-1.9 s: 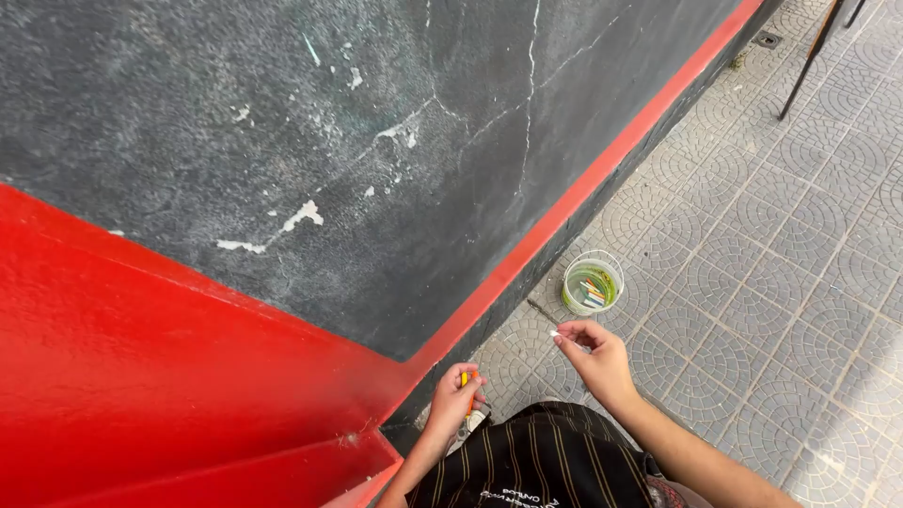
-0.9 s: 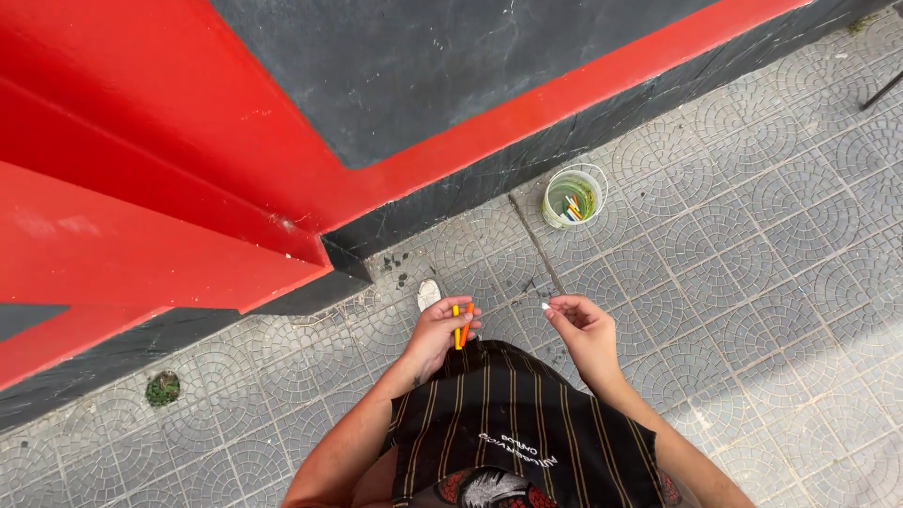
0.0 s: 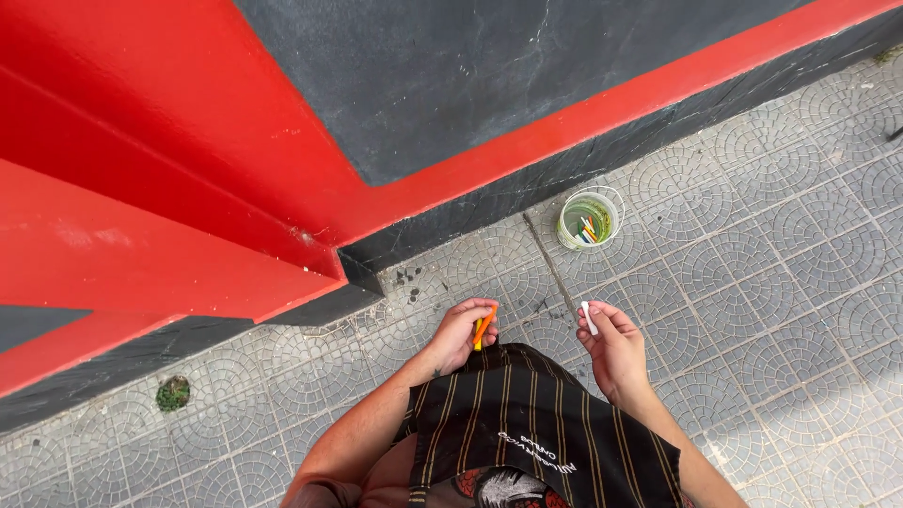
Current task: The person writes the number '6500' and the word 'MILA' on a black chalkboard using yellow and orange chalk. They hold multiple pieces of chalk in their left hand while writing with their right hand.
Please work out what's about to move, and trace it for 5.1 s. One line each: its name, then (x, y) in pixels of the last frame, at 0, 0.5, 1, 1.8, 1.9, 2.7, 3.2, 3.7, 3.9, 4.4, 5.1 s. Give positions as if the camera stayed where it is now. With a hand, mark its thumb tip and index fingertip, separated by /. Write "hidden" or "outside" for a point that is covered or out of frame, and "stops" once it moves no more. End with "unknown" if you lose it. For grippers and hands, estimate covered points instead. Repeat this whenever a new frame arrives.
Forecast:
white chalk stick: (590, 319) (546, 273) (523, 252) (569, 253) (577, 255) (614, 263) (613, 262) (620, 265) (626, 266) (635, 268) (626, 269)
yellow chalk stick: (478, 334) (451, 294) (429, 286) (472, 293) (480, 294) (515, 304) (510, 305) (516, 307) (522, 305) (525, 302) (519, 308)
orange chalk stick: (485, 325) (456, 278) (433, 272) (475, 279) (483, 279) (516, 287) (511, 291) (517, 292) (522, 291) (528, 286) (520, 293)
left hand: (491, 309)/(497, 303) (460, 268)/(471, 265) (440, 261)/(451, 259) (484, 267)/(491, 262) (491, 267)/(497, 263) (523, 275)/(529, 269) (519, 277)/(525, 272) (523, 279)/(529, 274) (529, 278)/(536, 273) (535, 275)/(542, 271) (527, 281)/(534, 276)
right hand: (592, 308)/(589, 304) (550, 265)/(544, 261) (516, 255)/(519, 247) (562, 257)/(564, 249) (572, 259)/(572, 252) (608, 267)/(608, 259) (609, 267)/(607, 259) (613, 270)/(613, 263) (621, 271)/(621, 263) (628, 271)/(629, 265) (619, 271)/(620, 266)

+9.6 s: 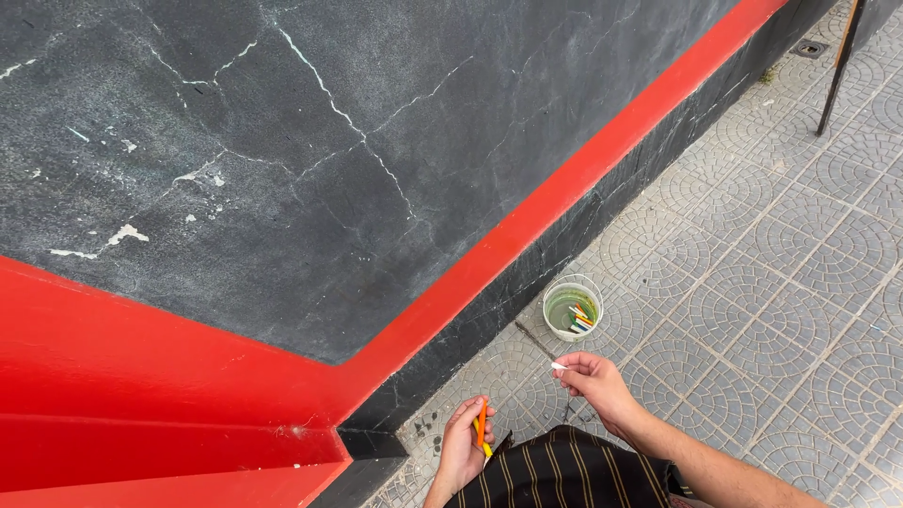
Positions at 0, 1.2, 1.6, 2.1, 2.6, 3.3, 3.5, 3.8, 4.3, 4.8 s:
white chalk stick: (560, 367) (561, 359) (586, 344) (699, 297) (712, 296) (686, 296) (679, 298) (676, 300) stops
yellow chalk stick: (484, 443) (473, 424) (494, 402) (606, 345) (640, 350) (616, 364) (609, 369) (603, 370) (597, 372) (599, 379)
orange chalk stick: (481, 423) (478, 408) (500, 384) (610, 328) (641, 334) (616, 348) (609, 352) (603, 351) (598, 355) (600, 361)
left hand: (481, 401)/(486, 399) (476, 387)/(480, 386) (501, 363)/(503, 363) (605, 307)/(606, 308) (631, 312)/(633, 313) (607, 323)/(607, 324) (601, 328)/(602, 330) (597, 329)/(598, 330) (591, 333)/(593, 334) (590, 339)/(592, 338)
right hand: (556, 373)/(554, 366) (555, 365)/(554, 357) (581, 350)/(579, 344) (695, 302)/(689, 297) (712, 302)/(704, 297) (685, 302)/(679, 297) (678, 305)/(672, 299) (676, 307)/(668, 301) stops

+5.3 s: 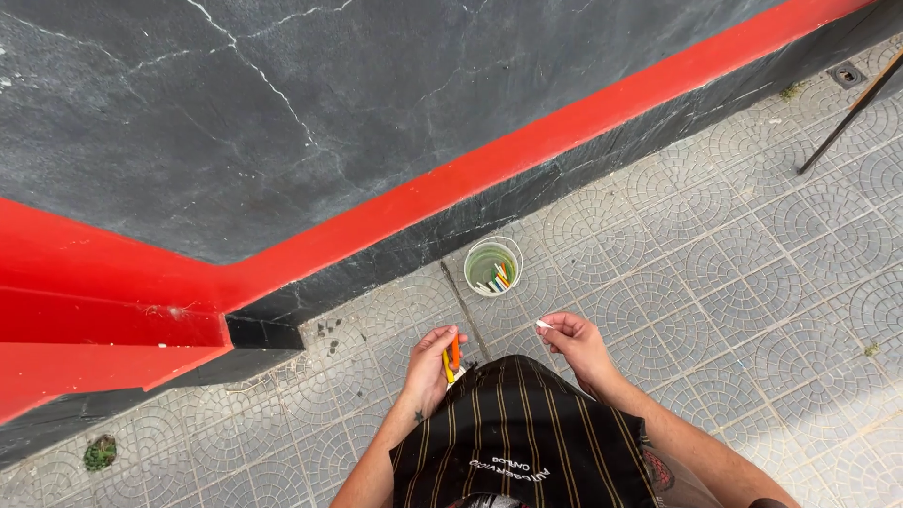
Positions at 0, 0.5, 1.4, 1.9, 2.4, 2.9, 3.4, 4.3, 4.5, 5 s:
white chalk stick: (543, 325) (554, 327) (563, 329) (537, 314) (465, 317) (445, 326) (441, 335) (437, 339) (441, 335) (464, 300)
yellow chalk stick: (447, 367) (460, 374) (476, 382) (448, 370) (377, 378) (352, 374) (347, 367) (343, 371) (345, 371) (359, 361)
orange chalk stick: (456, 351) (467, 358) (481, 364) (454, 355) (382, 363) (359, 359) (354, 354) (352, 357) (354, 356) (368, 346)
left hand: (455, 328)/(456, 329) (466, 337)/(468, 337) (478, 345)/(480, 344) (451, 333)/(453, 332) (379, 342)/(384, 341) (361, 340)/(366, 340) (358, 334)/(363, 335) (354, 340)/(360, 339) (357, 339)/(363, 339) (371, 331)/(377, 330)
right hand: (540, 331)/(540, 321) (550, 334)/(549, 324) (562, 335)/(559, 325) (536, 321)/(534, 312) (466, 322)/(465, 315) (445, 333)/(447, 326) (440, 341)/(445, 333) (430, 343)/(434, 339) (436, 337)/(437, 338) (462, 303)/(464, 301)

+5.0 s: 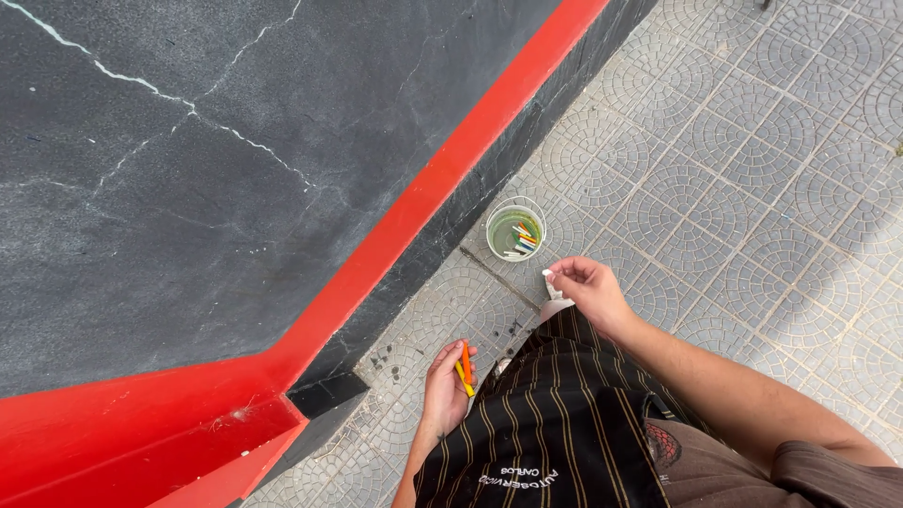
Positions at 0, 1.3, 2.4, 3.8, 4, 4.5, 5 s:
white chalk stick: (547, 274) (440, 104) (496, 153) (395, 210) (411, 219) (427, 218) (447, 236)
yellow chalk stick: (464, 380) (448, 270) (440, 252) (396, 197) (405, 207) (414, 205) (444, 223)
orange chalk stick: (466, 361) (447, 256) (439, 234) (396, 188) (392, 193) (407, 194) (425, 219)
left hand: (462, 345)/(466, 341) (434, 241)/(437, 239) (426, 218)/(428, 216) (367, 204)/(373, 176) (380, 202)/(366, 183) (395, 206)/(377, 181) (415, 229)/(401, 209)
right hand: (547, 277)/(548, 275) (446, 105)/(440, 97) (486, 163)/(483, 159) (400, 215)/(397, 212) (410, 191)/(403, 197) (431, 207)/(424, 198) (460, 224)/(437, 221)

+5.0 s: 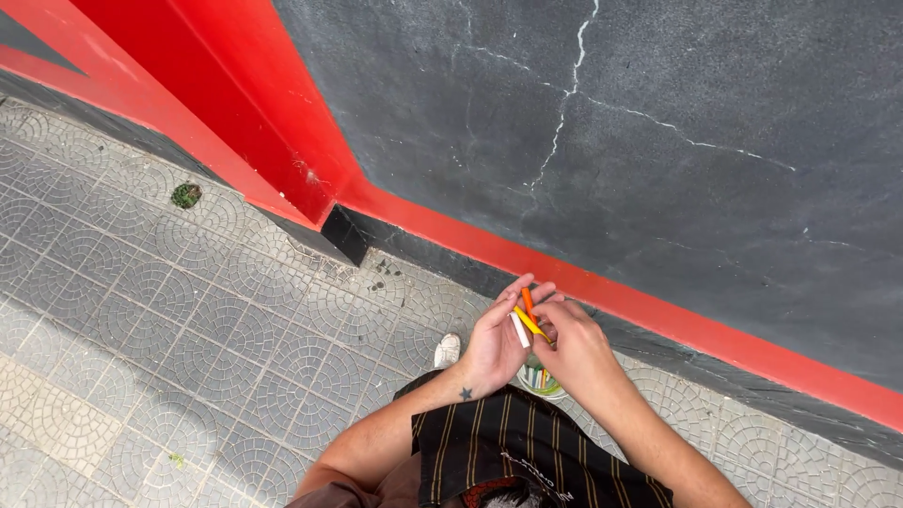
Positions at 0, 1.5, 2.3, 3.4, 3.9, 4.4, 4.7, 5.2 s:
white chalk stick: (519, 329) (309, 279) (308, 214) (306, 208) (309, 216) (298, 215) (298, 213) (306, 210)
yellow chalk stick: (531, 323) (457, 100) (432, 48) (472, 121) (448, 80) (416, 60) (407, 61) (408, 64)
orange chalk stick: (529, 303) (318, 259) (323, 194) (321, 190) (324, 196) (313, 196) (312, 193) (323, 192)
left hand: (516, 298)/(531, 277) (318, 239)/(335, 242) (330, 173)/(342, 182) (331, 172)/(341, 180) (333, 179)/(344, 186) (322, 178)/(333, 185) (322, 176)/(333, 184) (333, 175)/(343, 183)
right hand: (534, 339)/(531, 315) (455, 107)/(464, 97) (425, 29)/(433, 27) (480, 102)/(469, 99) (455, 58)/(445, 53) (420, 39)/(411, 32) (409, 42)/(405, 34) (412, 45)/(407, 37)

